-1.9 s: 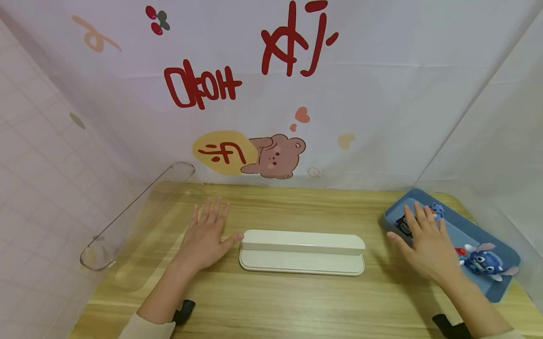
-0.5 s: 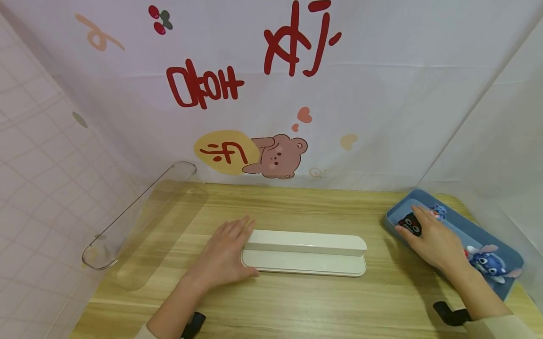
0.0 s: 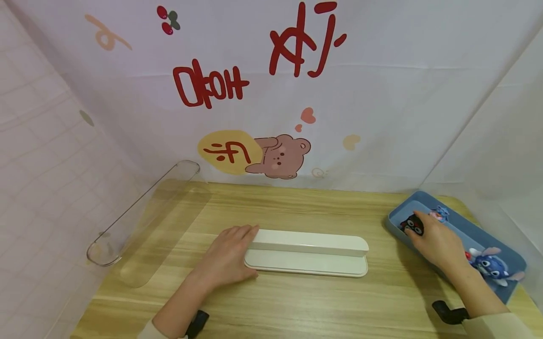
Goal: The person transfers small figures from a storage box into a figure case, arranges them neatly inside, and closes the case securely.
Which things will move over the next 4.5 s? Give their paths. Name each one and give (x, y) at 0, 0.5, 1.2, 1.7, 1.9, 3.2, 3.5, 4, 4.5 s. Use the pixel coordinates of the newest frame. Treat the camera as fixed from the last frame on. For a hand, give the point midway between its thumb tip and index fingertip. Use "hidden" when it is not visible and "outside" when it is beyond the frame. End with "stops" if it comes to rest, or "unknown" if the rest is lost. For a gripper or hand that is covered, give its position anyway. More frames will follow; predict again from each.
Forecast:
black cat figure: (412, 225) (413, 226) (418, 223) (420, 221) (417, 219) (375, 216) (364, 218) (346, 220) (327, 224)
right hand: (413, 224) (416, 225) (421, 221) (424, 219) (422, 217) (381, 216) (369, 218) (351, 221) (331, 224)

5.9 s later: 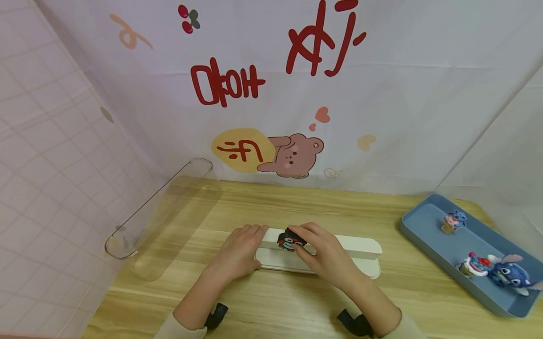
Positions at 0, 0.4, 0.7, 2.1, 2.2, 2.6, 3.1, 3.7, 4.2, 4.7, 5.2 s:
black cat figure: (290, 240) (284, 244) (278, 247) (274, 250) stops
right hand: (292, 240) (283, 244) (277, 246) (272, 250) (273, 250) (273, 250) (289, 245) (346, 231) (405, 238) (446, 240) (479, 249)

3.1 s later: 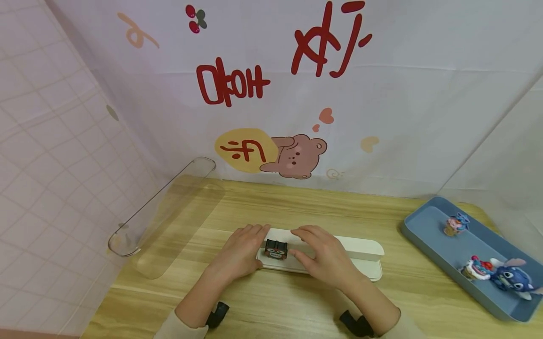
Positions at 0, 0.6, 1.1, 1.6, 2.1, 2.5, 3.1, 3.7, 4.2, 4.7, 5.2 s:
cherry-topped sundae Stitch figure: (478, 269) (478, 269) (478, 269) (478, 269) (478, 269) (478, 269) (481, 266) (481, 265) (489, 260) (479, 252) (462, 247)
right hand: (291, 245) (349, 232) (408, 240) (449, 242) (482, 252) (482, 258) (479, 264) (480, 264) (488, 258) (476, 252) (459, 247)

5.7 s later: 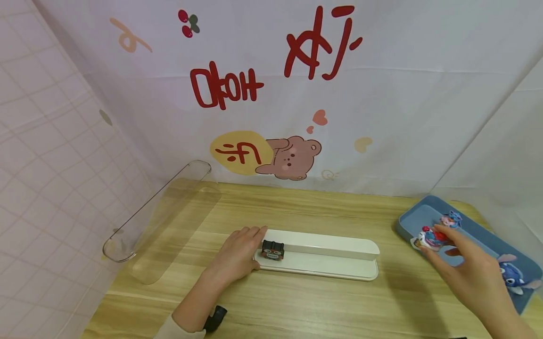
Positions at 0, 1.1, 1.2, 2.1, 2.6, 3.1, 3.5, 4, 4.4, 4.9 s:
cherry-topped sundae Stitch figure: (428, 239) (376, 235) (370, 235) (331, 243) (314, 247) (303, 251) (300, 252) stops
right hand: (432, 242) (379, 238) (373, 238) (331, 248) (313, 250) (302, 253) (299, 254) stops

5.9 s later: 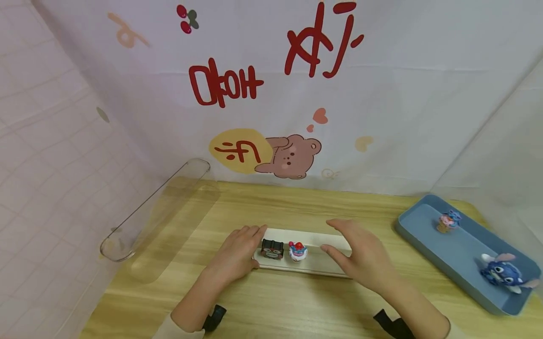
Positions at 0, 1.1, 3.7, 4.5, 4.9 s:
large blue big-eared Stitch figure: (502, 273) hidden (507, 272) (506, 259) (499, 252)
right hand: (325, 236) (452, 236) (514, 270) (519, 259) (511, 253)

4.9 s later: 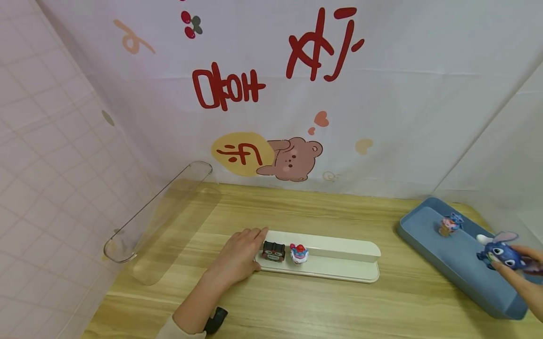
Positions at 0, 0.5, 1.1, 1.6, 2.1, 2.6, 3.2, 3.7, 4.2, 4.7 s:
large blue big-eared Stitch figure: (501, 255) (485, 249) (459, 244) (439, 240) (419, 235) (398, 236) (379, 239) (366, 245) (351, 250) (340, 254)
right hand: (514, 256) (493, 249) (466, 246) (446, 244) (425, 243) (404, 243) (385, 244) (370, 249) (356, 254) (342, 259)

